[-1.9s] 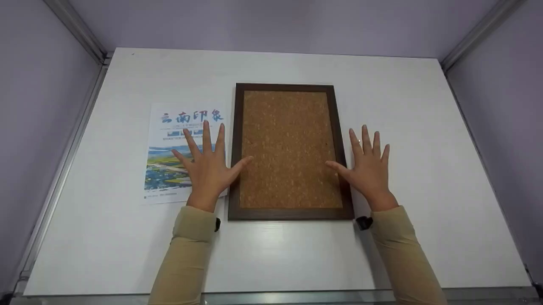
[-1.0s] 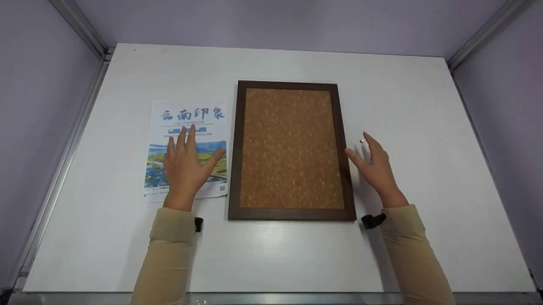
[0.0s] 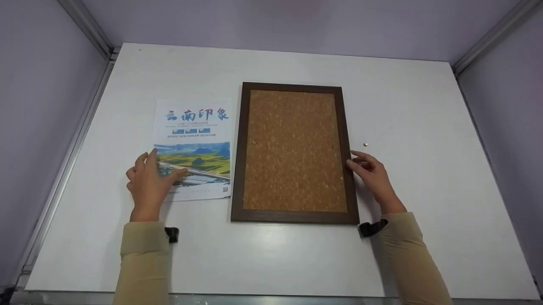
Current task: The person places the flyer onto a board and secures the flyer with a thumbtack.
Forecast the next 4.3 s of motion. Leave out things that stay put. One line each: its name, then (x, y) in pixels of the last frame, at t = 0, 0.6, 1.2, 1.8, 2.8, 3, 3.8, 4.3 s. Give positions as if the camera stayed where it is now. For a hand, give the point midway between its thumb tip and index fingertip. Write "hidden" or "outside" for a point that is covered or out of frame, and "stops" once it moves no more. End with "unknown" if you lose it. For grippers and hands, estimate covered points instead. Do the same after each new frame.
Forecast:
colorful landscape travel flyer: (192, 150) (193, 150) (196, 151) (202, 136) stops
right hand: (349, 155) (347, 162) (347, 162) (346, 162) (294, 157) (286, 155) (266, 148) (263, 146)

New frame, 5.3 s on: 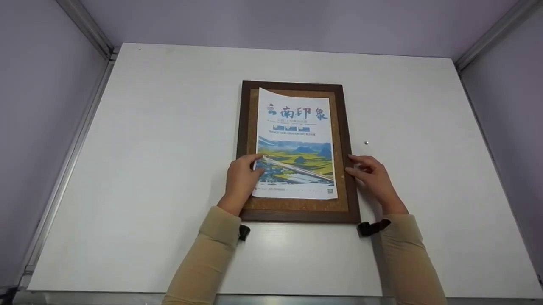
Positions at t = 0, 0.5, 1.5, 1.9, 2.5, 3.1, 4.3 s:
left hand: (265, 160) (264, 161) (256, 153) stops
right hand: (347, 161) (348, 161) (349, 161) (347, 161) (347, 161) (351, 158) (364, 141)

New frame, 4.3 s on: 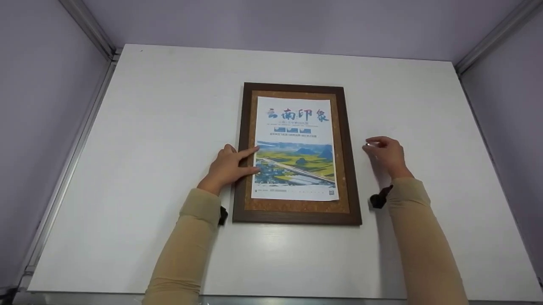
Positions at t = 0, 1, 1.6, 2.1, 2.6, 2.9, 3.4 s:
small silver thumbtack: (367, 144) (366, 143) (367, 137) (355, 129) (341, 122) (328, 120) (318, 115)
right hand: (365, 143) (367, 142) (366, 137) (355, 128) (341, 122) (328, 121) (318, 116)

